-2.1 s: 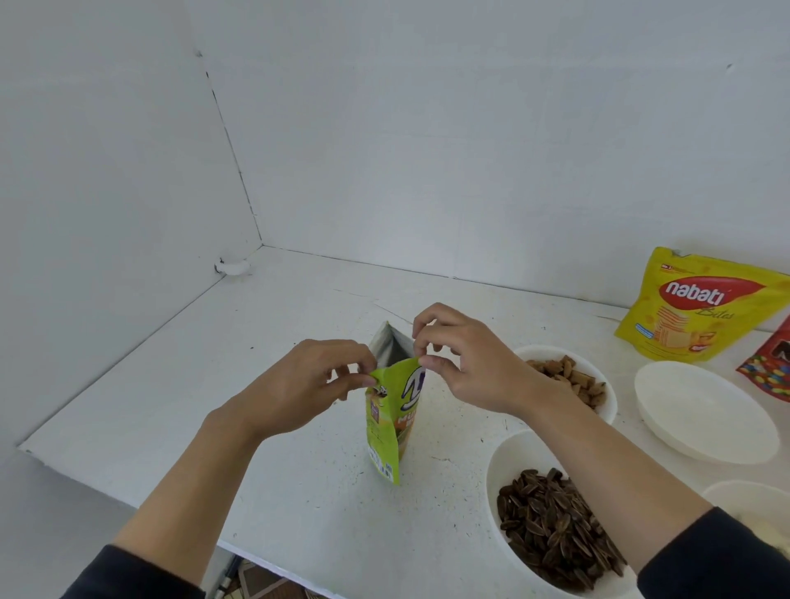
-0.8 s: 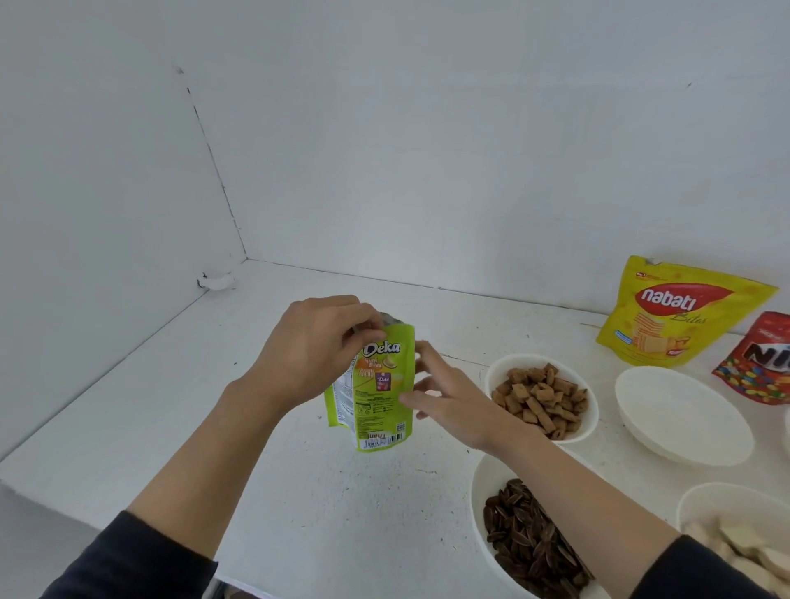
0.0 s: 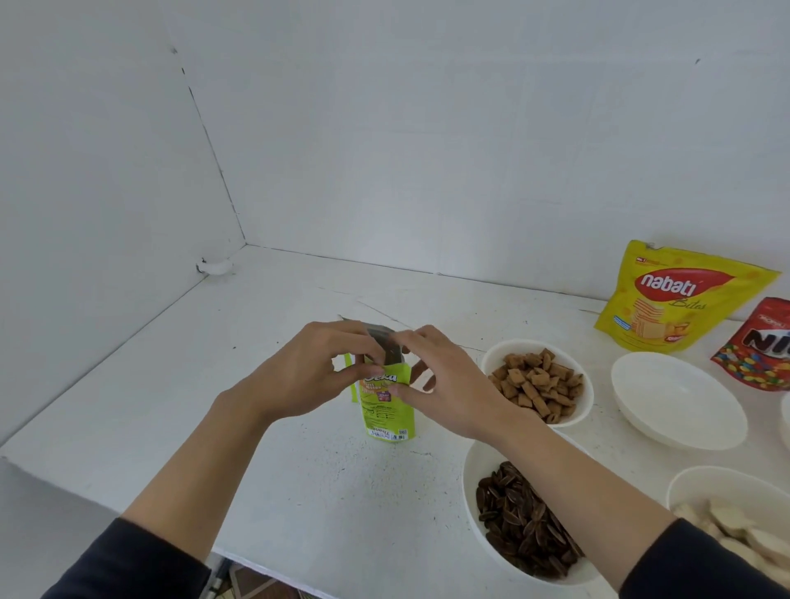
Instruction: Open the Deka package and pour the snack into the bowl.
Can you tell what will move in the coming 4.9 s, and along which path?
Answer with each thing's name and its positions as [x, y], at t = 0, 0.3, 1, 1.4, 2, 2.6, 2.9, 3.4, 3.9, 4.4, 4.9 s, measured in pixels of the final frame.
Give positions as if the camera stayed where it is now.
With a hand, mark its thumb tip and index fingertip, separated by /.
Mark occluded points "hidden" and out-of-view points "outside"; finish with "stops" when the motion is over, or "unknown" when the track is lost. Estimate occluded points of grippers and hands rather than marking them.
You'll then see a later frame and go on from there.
green Deka snack pouch: [385, 393] [375, 390] [382, 404] [416, 338] [596, 292] [721, 323] [693, 330] [659, 342] [673, 316] [690, 322] [697, 306]
pale yellow wafer rolls: hidden hidden hidden hidden hidden hidden hidden [749, 409] [788, 407] outside outside
left hand: [379, 370]/[381, 367] [346, 362]/[349, 363] [351, 376]/[354, 348] [404, 363]/[395, 321] [529, 293]/[526, 280] [666, 303]/[665, 296] [657, 305]/[662, 294] [635, 309]/[647, 297] [652, 281]/[659, 271] [677, 278]/[683, 268] [685, 260]/[693, 248]
right hand: [388, 386]/[383, 345] [393, 380]/[400, 367] [386, 355]/[390, 368] [436, 267]/[431, 279] [681, 237]/[679, 239] [779, 289]/outside [741, 323]/[751, 307] [704, 356]/[706, 341] [713, 329]/[725, 315] [735, 347]/[740, 333] [737, 333]/[748, 321]

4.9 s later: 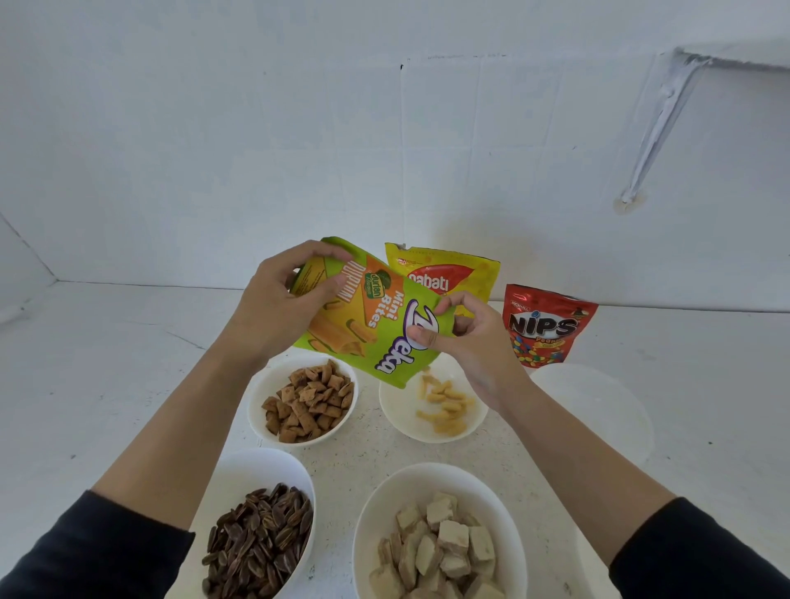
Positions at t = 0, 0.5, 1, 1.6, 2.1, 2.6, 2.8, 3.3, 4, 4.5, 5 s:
green Deka snack pouch: [370, 312] [374, 297] [399, 305] [405, 322] [412, 335] [422, 315] [420, 310] [437, 311] [433, 312] [427, 313] [393, 305]
left hand: [342, 270]/[347, 257] [353, 256]/[355, 233] [384, 277]/[393, 252] [391, 320]/[410, 279] [398, 330]/[414, 280] [401, 321]/[404, 281] [381, 282]/[375, 251] [394, 261]/[402, 267] [404, 281]/[402, 281] [400, 295]/[411, 287] [381, 322]/[389, 298]
right hand: [411, 333]/[438, 317] [413, 323]/[444, 311] [422, 334]/[454, 324] [389, 332]/[423, 281] [403, 358]/[419, 327] [416, 312]/[445, 273] [444, 291]/[461, 264] [475, 253]/[468, 260] [455, 276]/[467, 258] [433, 299]/[446, 293] [414, 341]/[424, 311]

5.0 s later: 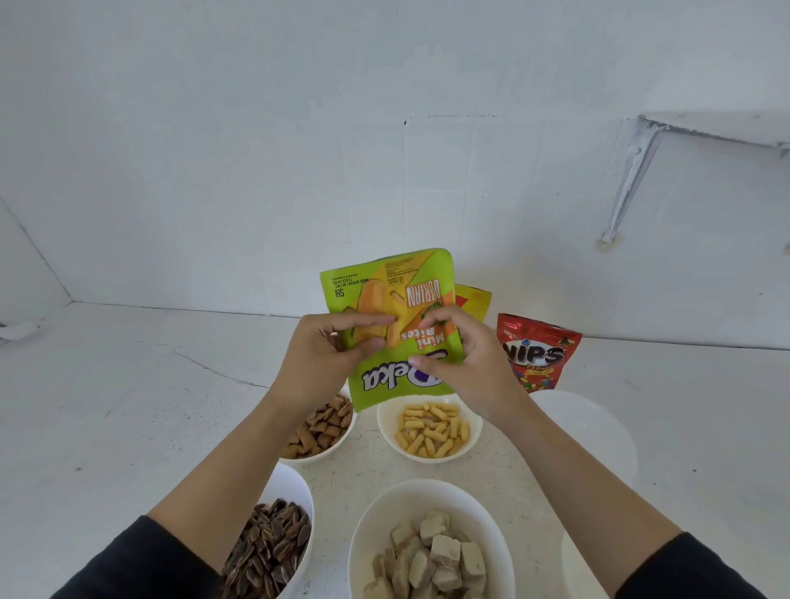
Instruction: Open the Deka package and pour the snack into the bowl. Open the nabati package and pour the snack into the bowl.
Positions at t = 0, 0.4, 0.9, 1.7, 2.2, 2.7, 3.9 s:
green Deka snack pouch: [394, 326] [335, 351] outside outside outside outside hidden
left hand: [382, 341]/[390, 319] [325, 361]/[317, 327] outside unknown
right hand: [412, 359]/[421, 332] [377, 354]/[406, 332] [43, 452]/[143, 341] outside outside outside outside

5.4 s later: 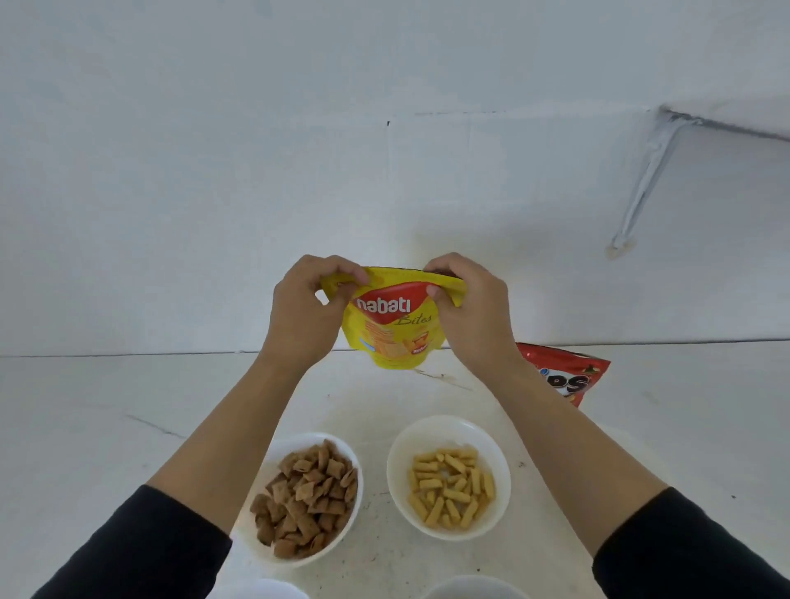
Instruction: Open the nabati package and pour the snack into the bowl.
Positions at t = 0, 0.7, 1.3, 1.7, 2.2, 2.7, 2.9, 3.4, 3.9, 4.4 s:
yellow nabati snack pouch: [393, 316] outside outside outside outside outside outside outside outside outside
left hand: [346, 290]/[365, 278] outside outside outside outside outside outside outside outside outside
right hand: [437, 290]/[425, 277] [35, 411]/[3, 387] [45, 493]/outside outside outside outside outside outside outside outside

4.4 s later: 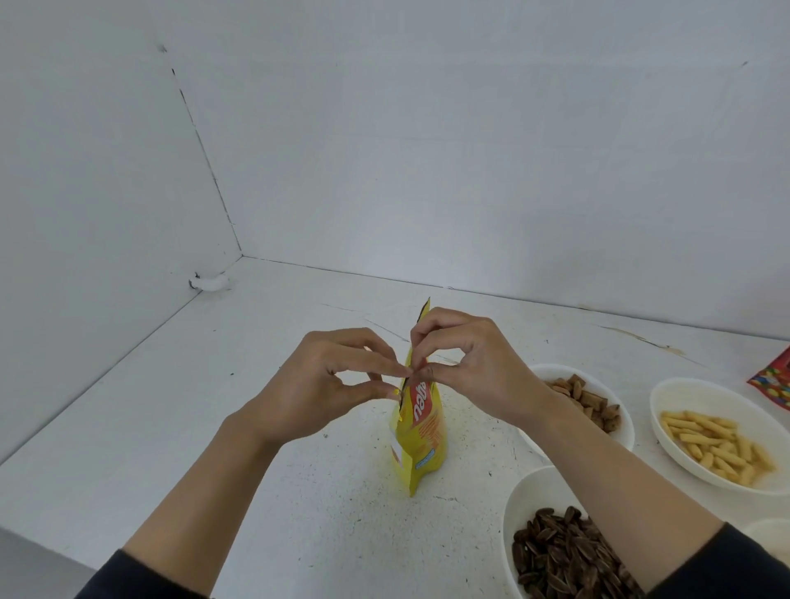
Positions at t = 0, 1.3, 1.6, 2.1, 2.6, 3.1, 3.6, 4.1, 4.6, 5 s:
yellow nabati snack pouch: [418, 414] [423, 423] [418, 414] [401, 407] [388, 406] [417, 392] [428, 336] [482, 322] [608, 340] outside
left hand: [396, 389]/[410, 367] [423, 387]/[427, 385] [396, 372]/[389, 371] [371, 358]/[377, 356] [373, 349]/[375, 349] [362, 318]/[372, 300] [390, 359]/[384, 340] [431, 319]/[431, 283] [542, 315]/[537, 286] [744, 369]/[730, 330]
right hand: [410, 375]/[413, 374] [422, 385]/[418, 377] [437, 369]/[441, 367] [441, 359]/[432, 364] [419, 392]/[423, 385] [407, 322]/[410, 319] [454, 242]/[458, 239] [563, 224]/[561, 227] [723, 254]/[697, 275] outside

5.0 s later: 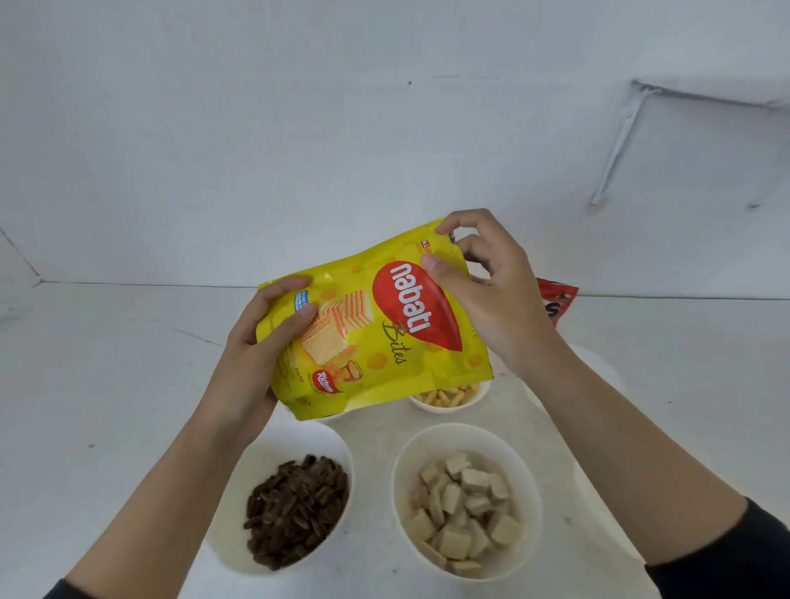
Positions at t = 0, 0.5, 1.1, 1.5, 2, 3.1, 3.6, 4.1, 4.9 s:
yellow nabati snack pouch: [373, 325] [494, 355] [580, 390] [650, 422] [677, 436] [715, 419] [711, 436] [762, 399] [772, 386]
left hand: [308, 309]/[308, 282] [427, 341]/[420, 301] [528, 366]/[517, 321] [614, 395]/[599, 352] [658, 409]/[653, 361] [734, 380]/[725, 335] [762, 397]/[742, 351] outside outside
right hand: [427, 248]/[438, 233] [556, 288]/[564, 277] [641, 356]/[636, 327] [686, 390]/[694, 369] [710, 428]/[701, 394] [744, 402]/[744, 388] [729, 413]/[736, 412] [786, 388]/[767, 377] [788, 371]/[779, 373]

